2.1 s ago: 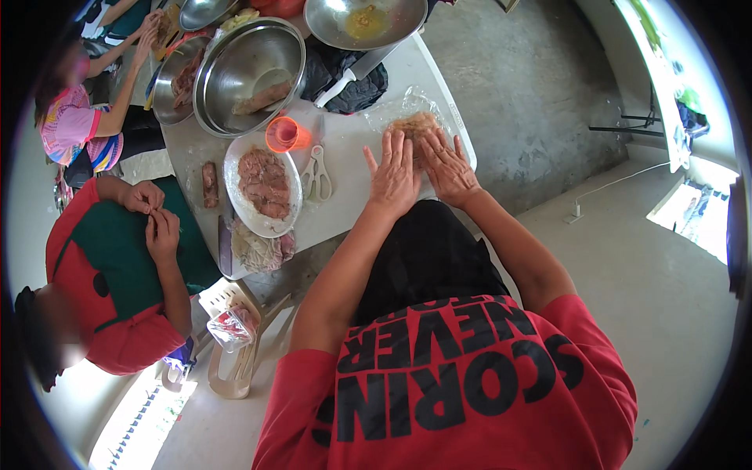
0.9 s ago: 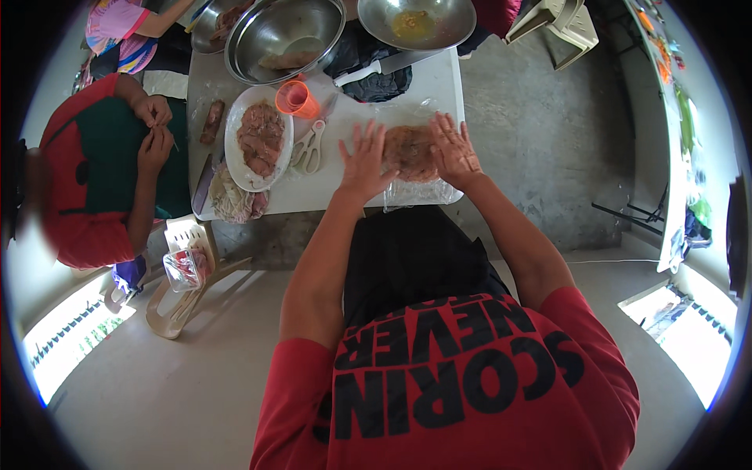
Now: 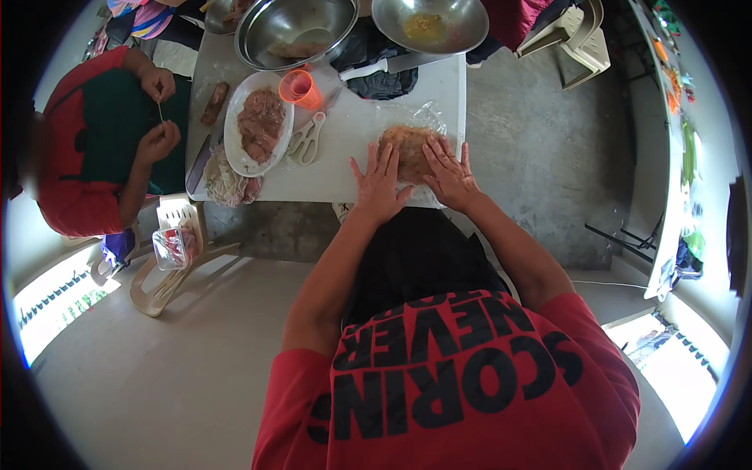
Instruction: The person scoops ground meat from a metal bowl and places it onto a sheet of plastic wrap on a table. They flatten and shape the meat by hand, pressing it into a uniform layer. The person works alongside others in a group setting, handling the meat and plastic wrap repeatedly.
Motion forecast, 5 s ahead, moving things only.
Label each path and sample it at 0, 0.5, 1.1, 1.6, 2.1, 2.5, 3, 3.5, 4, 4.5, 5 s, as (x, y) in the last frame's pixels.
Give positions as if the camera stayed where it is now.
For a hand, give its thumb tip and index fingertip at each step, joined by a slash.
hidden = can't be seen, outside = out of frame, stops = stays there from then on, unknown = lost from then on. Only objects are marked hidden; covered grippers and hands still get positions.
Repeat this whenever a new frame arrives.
left hand: (406, 186)/(394, 149) (403, 155)/(397, 126) (392, 176)/(390, 138) (380, 186)/(393, 153) (388, 194)/(407, 165) (401, 199)/(420, 163) (420, 198)/(436, 161) (430, 182)/(438, 142) (405, 165)/(404, 135) (385, 179)/(376, 148) (390, 180)/(380, 153)
right hand: (428, 177)/(428, 144) (425, 151)/(424, 126) (426, 200)/(434, 169) (407, 206)/(422, 183) (420, 244)/(440, 231) (428, 282)/(449, 276) (447, 292)/(469, 287) (474, 267)/(493, 257) (481, 229)/(490, 210) (432, 195)/(424, 175) (433, 200)/(423, 176)

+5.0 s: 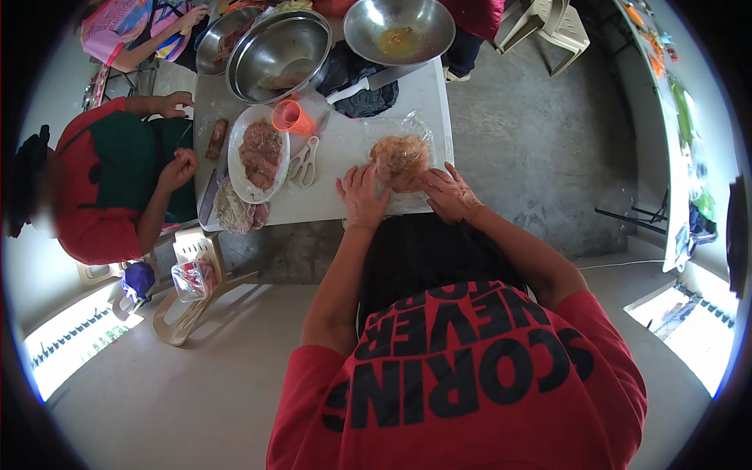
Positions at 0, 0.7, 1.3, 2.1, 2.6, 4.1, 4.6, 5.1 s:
small black cloth: (342, 66) (342, 66) (342, 66) (342, 66) (346, 67) (308, 175) (335, 179) (294, 189)
left hand: (388, 191)/(375, 166) (398, 189)/(399, 175) (358, 158)/(357, 154) (364, 110)/(357, 90) (364, 95)/(354, 80) (348, 170)/(345, 166) (375, 158)/(371, 169) (351, 115)/(361, 133)
right hand: (432, 204)/(419, 183) (424, 204)/(410, 183) (435, 185)/(433, 177) (440, 248)/(439, 244) (462, 236)/(464, 236) (361, 143)/(323, 153) (341, 182)/(338, 182) (305, 206)/(338, 165)

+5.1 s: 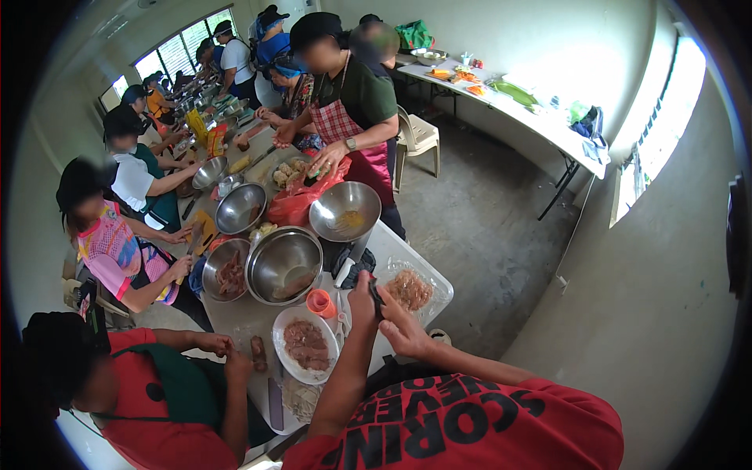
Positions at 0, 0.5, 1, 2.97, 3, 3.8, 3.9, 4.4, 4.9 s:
small black cloth: (376, 298) (384, 298) (390, 308) (403, 253) (397, 248) (414, 281) (413, 286) (390, 304) (386, 287)
left hand: (363, 272)/(375, 280) (362, 277)/(381, 276) (390, 281)/(396, 290) (373, 256)/(398, 242) (379, 256)/(404, 242) (422, 284)/(414, 271) (419, 291)/(408, 270) (400, 308)/(394, 288) (380, 284)/(375, 279)
right hand: (380, 322)/(380, 294) (357, 320)/(365, 275) (387, 311)/(383, 276) (401, 258)/(387, 241) (403, 257)/(393, 247) (420, 263)/(404, 272) (412, 266)/(397, 273) (379, 297)/(383, 298) (376, 265)/(361, 289)

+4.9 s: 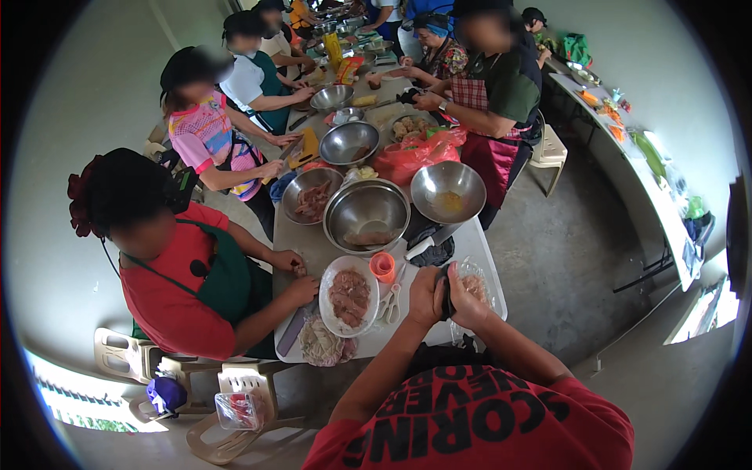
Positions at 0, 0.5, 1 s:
small black cloth: (447, 294) (428, 294) (429, 307)
left hand: (442, 282)/(441, 274) (424, 271)/(437, 272) (432, 298)/(423, 297)
right hand: (448, 263)/(423, 277) (429, 286)/(433, 270) (433, 307)/(438, 302)

